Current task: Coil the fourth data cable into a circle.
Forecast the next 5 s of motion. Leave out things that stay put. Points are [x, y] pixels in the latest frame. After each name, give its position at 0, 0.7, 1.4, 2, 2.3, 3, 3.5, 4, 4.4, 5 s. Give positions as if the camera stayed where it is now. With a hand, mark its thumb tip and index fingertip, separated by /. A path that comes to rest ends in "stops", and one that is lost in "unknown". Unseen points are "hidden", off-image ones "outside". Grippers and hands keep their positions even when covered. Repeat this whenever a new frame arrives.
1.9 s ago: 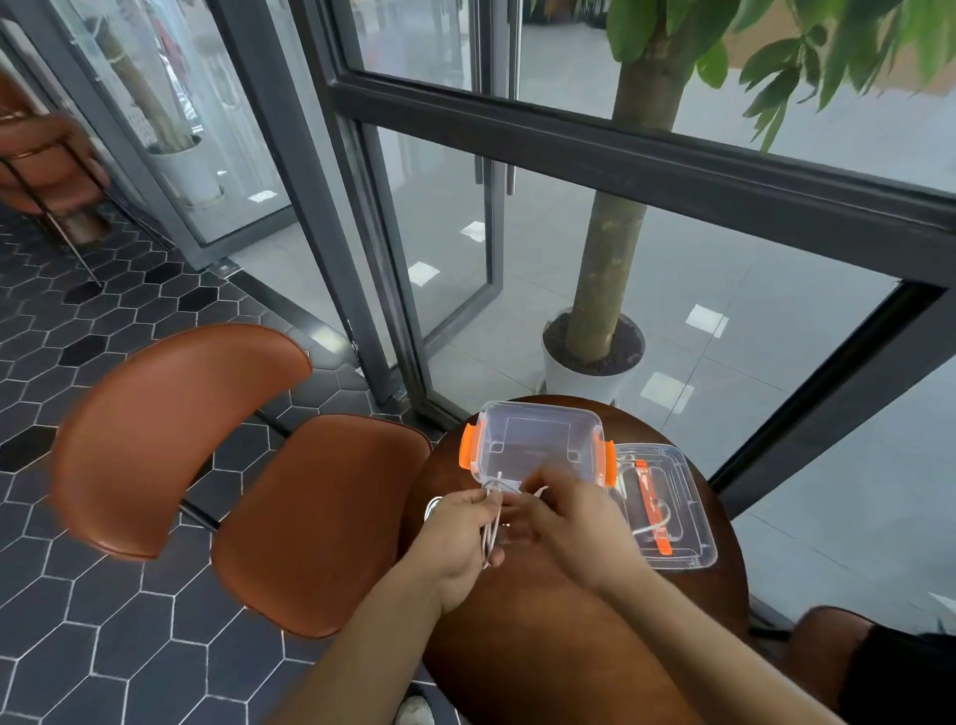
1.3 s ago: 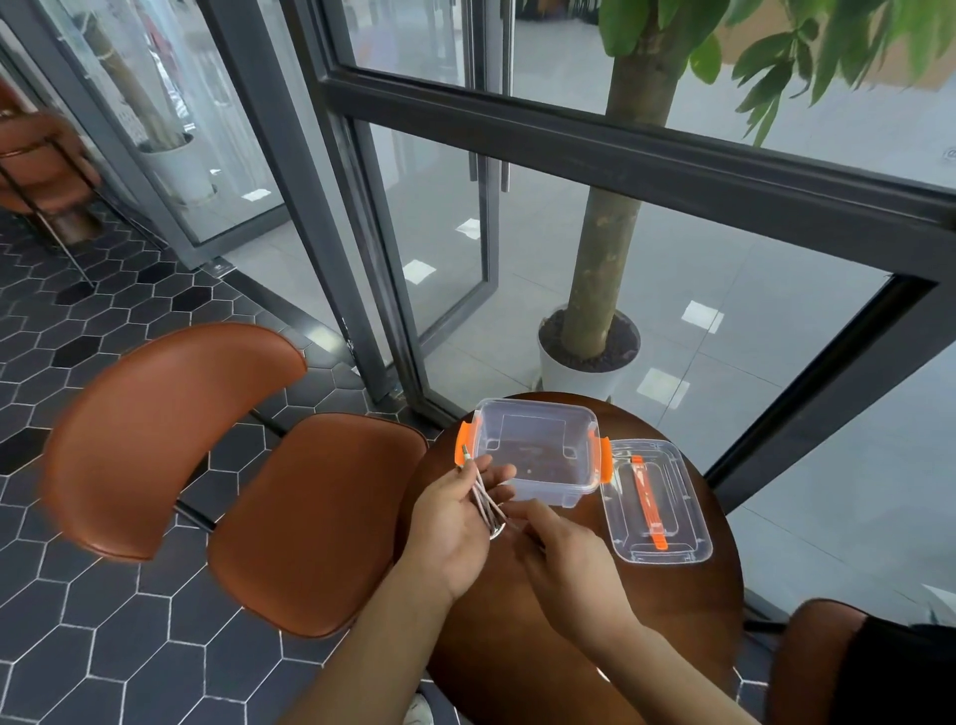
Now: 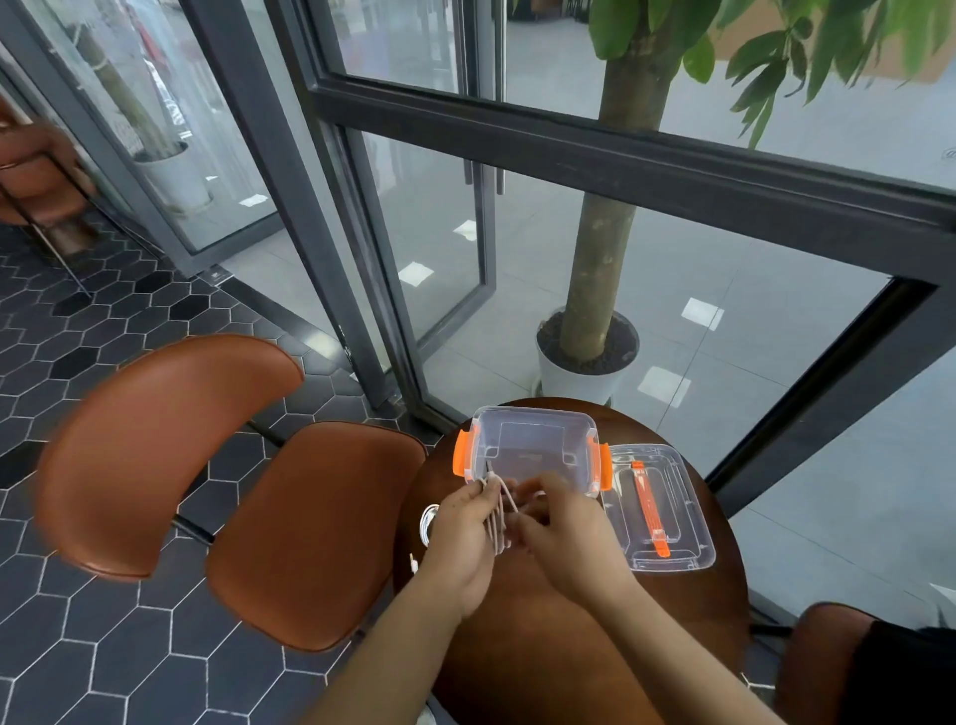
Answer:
white data cable: [497, 514] [496, 501] [507, 542] [522, 531] [517, 519] [544, 540] [532, 560] [536, 571] [533, 572] [527, 582]
left hand: [499, 478]/[523, 489] [478, 466]/[491, 479] [506, 517]/[513, 530] [512, 532]/[525, 534] [507, 524]/[519, 527] [531, 538]/[544, 552] [518, 559]/[521, 572] [525, 568]/[516, 580] [517, 562]/[522, 545] [517, 576]/[515, 554]
right hand: [515, 518]/[515, 496] [522, 526]/[514, 538] [523, 556]/[516, 547] [545, 532]/[545, 529] [571, 550]/[574, 541] [568, 581]/[546, 570] [560, 549]/[546, 535] [547, 556]/[543, 548] [542, 566]/[541, 552] [544, 570]/[534, 569]

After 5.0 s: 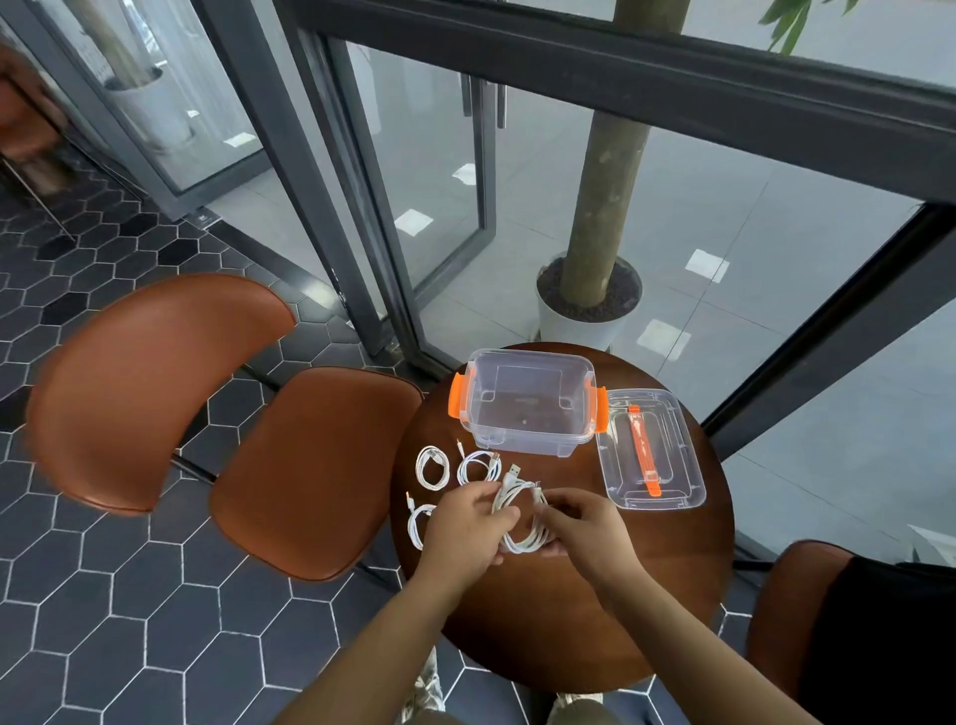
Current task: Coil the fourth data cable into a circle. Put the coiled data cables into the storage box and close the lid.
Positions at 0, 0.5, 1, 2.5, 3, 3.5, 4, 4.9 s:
white data cable: [520, 516] [514, 520] [509, 526] [489, 501] [501, 472] [555, 443] [573, 395] [541, 400]
white data cable: [421, 526] [421, 526] [421, 526] [425, 525] [431, 496] [459, 453] [504, 392] [521, 406]
left hand: [509, 510]/[508, 490] [492, 512]/[495, 492] [491, 517]/[494, 498] [409, 535]/[410, 539] [418, 502]/[414, 501] [445, 459]/[441, 459] [484, 392]/[480, 394] [499, 391]/[504, 391]
right hand: [537, 505]/[527, 504] [528, 504]/[526, 502] [521, 507]/[509, 506] [501, 486]/[490, 486] [513, 455]/[506, 449] [565, 423]/[558, 425] [582, 379]/[573, 383] [553, 388]/[547, 394]

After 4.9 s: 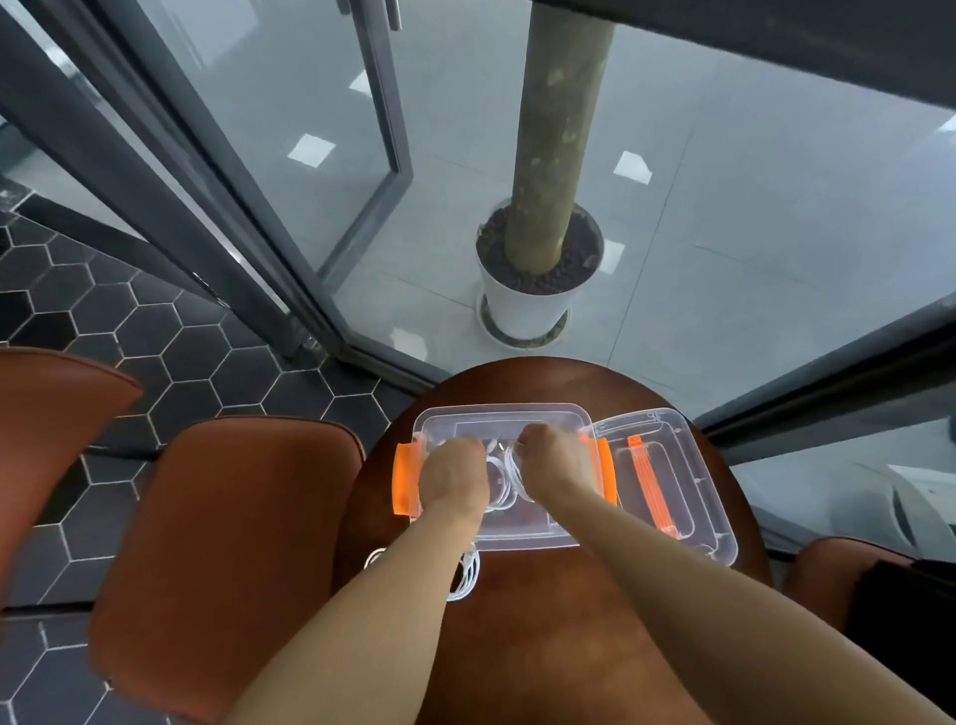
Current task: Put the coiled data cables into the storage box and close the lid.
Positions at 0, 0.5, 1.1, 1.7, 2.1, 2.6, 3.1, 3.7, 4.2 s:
white data cable: [376, 561] [376, 561] [376, 561] [376, 561] [376, 561] [376, 561] [376, 561] [392, 576] [389, 591]
white data cable: [463, 576] [463, 576] [463, 576] [463, 576] [463, 576] [463, 576] [463, 576] [447, 570] [449, 594]
left hand: [460, 462]/[467, 455] [463, 463]/[461, 444] [474, 473]/[466, 450] [506, 468]/[497, 443] [486, 493]/[474, 457] [455, 558]/[437, 511] [369, 630]/[357, 615] [383, 580]/[356, 582] [363, 601]/[360, 596]
right hand: [535, 451]/[529, 461] [534, 462]/[528, 456] [524, 465]/[514, 454] [519, 467]/[519, 451] [541, 470]/[537, 450] [530, 531]/[518, 502] [467, 601]/[470, 598] [455, 567]/[483, 555] [469, 587]/[470, 568]

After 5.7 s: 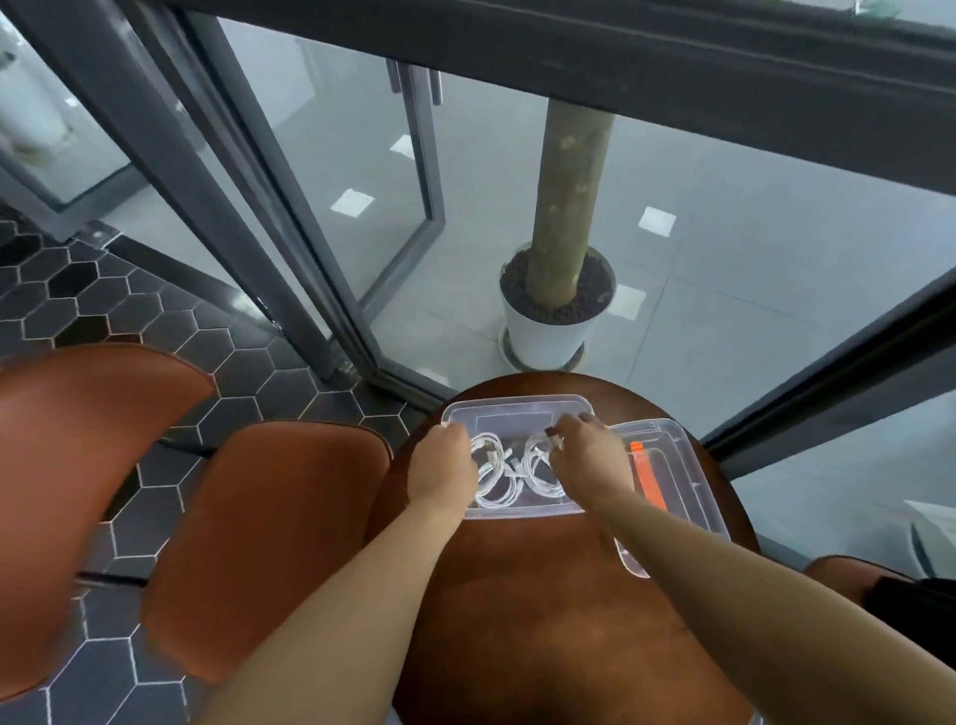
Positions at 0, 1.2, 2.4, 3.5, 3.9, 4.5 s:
white data cable: [485, 462] [514, 480] [496, 482] stops
clear lid with orange handle: [657, 487] [657, 487] [657, 487] [651, 496] [653, 506] [700, 498]
left hand: [457, 451]/[458, 439] [493, 463]/[490, 444] [614, 514]/[602, 478] [669, 578]/[650, 525] [667, 596]/[651, 535] [690, 551]/[699, 509]
right hand: [562, 444]/[559, 434] [537, 457]/[532, 438] [665, 497]/[659, 479] [722, 531]/[718, 525] [727, 544]/[724, 556] [748, 501]/[760, 532]

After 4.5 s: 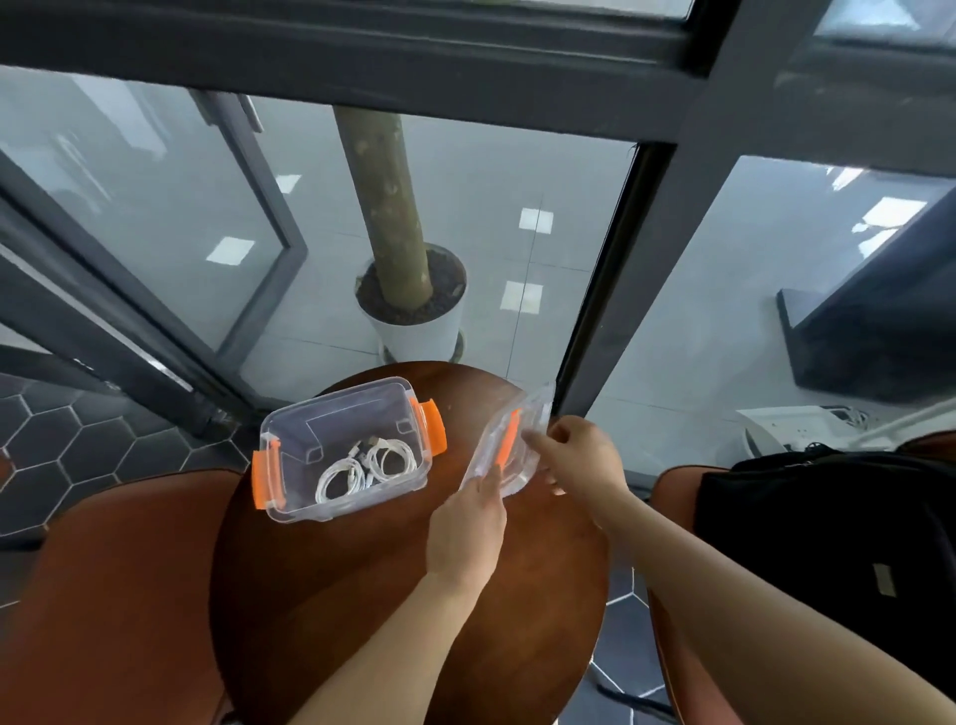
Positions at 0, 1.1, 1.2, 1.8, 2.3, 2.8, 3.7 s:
clear lid with orange handle: [508, 441] [345, 446] [348, 443] stops
left hand: [496, 488]/[501, 449] [250, 447]/[258, 450] [253, 441]/[267, 443] [267, 445]/[273, 464] [273, 455]/[274, 463] [272, 465]/[269, 488] [351, 473]/[318, 411]
right hand: [529, 429]/[550, 454] [410, 424]/[416, 419] [412, 420]/[413, 418] [416, 423]/[428, 414] [413, 429]/[424, 422] [413, 426]/[426, 432] [408, 433]/[418, 414]

